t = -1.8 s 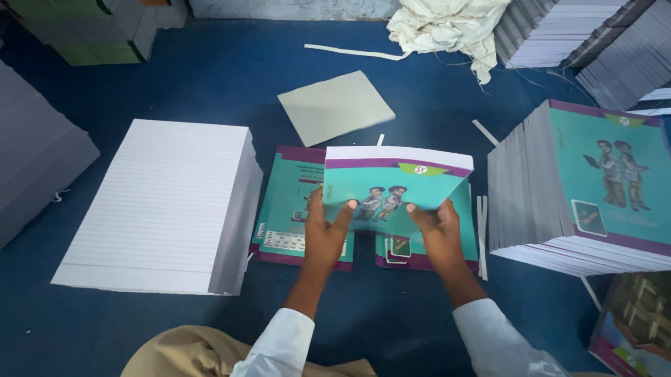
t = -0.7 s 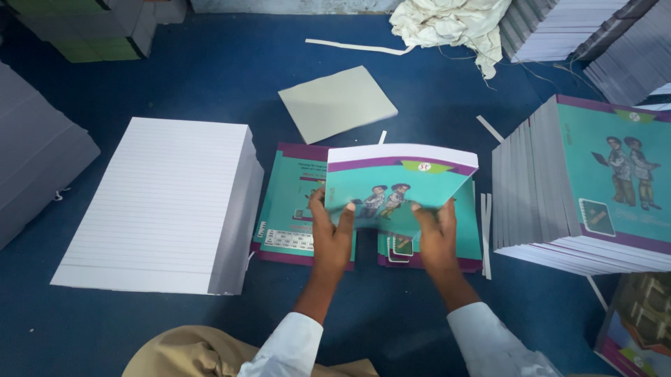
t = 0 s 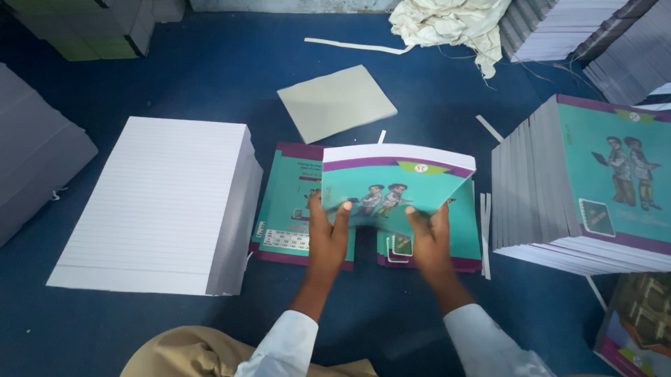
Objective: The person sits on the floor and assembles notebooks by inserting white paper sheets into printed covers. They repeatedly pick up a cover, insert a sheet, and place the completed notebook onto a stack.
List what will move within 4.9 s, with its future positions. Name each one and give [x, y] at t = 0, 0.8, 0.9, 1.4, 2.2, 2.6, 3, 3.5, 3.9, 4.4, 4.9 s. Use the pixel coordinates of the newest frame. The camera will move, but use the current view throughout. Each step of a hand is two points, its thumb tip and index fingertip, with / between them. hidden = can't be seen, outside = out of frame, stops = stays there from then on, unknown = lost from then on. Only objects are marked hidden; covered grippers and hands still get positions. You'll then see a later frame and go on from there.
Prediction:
teal notebook with white pages: [391, 191] [391, 191] [391, 192] [393, 192] [393, 190] [390, 184] [381, 197] [371, 202] [359, 197] [366, 196] [391, 201]
left hand: [348, 204]/[333, 188] [351, 207]/[334, 189] [350, 209]/[333, 187] [350, 205]/[337, 187] [351, 206]/[339, 191] [351, 206]/[342, 194] [361, 217]/[352, 200] [352, 218]/[345, 206] [345, 213]/[334, 199] [351, 213]/[341, 199] [269, 192]/[307, 190]
right hand: [408, 209]/[425, 185] [406, 212]/[419, 194] [405, 211]/[416, 194] [403, 211]/[414, 194] [404, 210]/[418, 191] [406, 205]/[419, 186] [407, 192]/[402, 176] [429, 179]/[433, 188] [416, 210]/[400, 215] [399, 222]/[404, 213] [447, 227]/[433, 208]

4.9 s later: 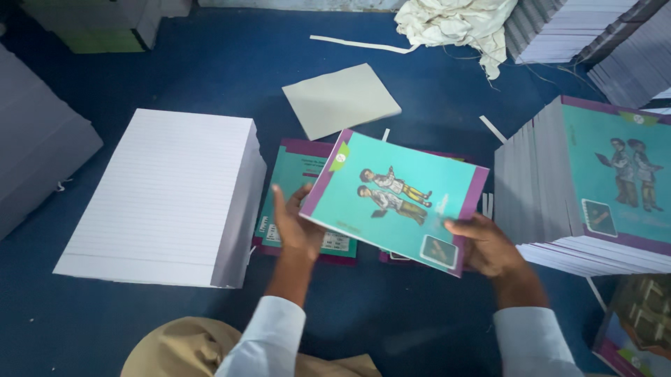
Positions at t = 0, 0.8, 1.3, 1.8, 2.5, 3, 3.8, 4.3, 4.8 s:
teal notebook with white pages: [394, 199] [396, 188] [395, 194] [397, 193] [399, 190] [399, 193] [399, 193] [396, 194] [407, 187]
left hand: [273, 187]/[310, 186] [336, 190]/[338, 185] [334, 200]/[330, 187] [338, 198]/[326, 178] [339, 195]/[332, 181] [341, 198]/[331, 182] [345, 197]/[335, 184] [343, 195]/[335, 183] [328, 183]/[299, 171]
right hand: [449, 225]/[436, 207] [437, 211]/[439, 197] [436, 216]/[442, 200] [444, 212]/[447, 193] [433, 205]/[445, 192] [434, 204]/[449, 186] [385, 194]/[395, 152] [395, 182]/[388, 167] [416, 168]/[410, 149]

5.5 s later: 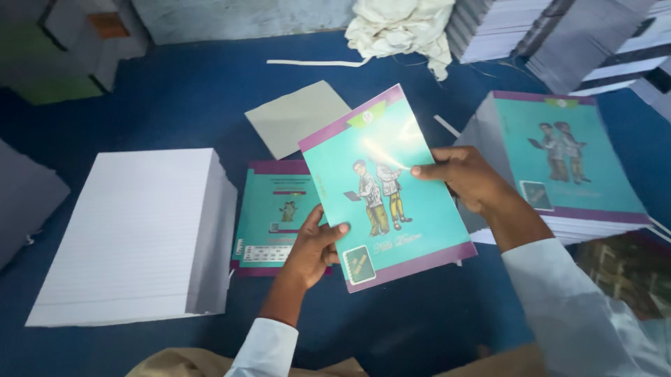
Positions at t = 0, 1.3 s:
teal notebook with white pages: [385, 194] [485, 166]
left hand: [347, 227]/[341, 205] [438, 191]/[431, 153]
right hand: [416, 173]/[414, 161] [556, 134]/[539, 139]

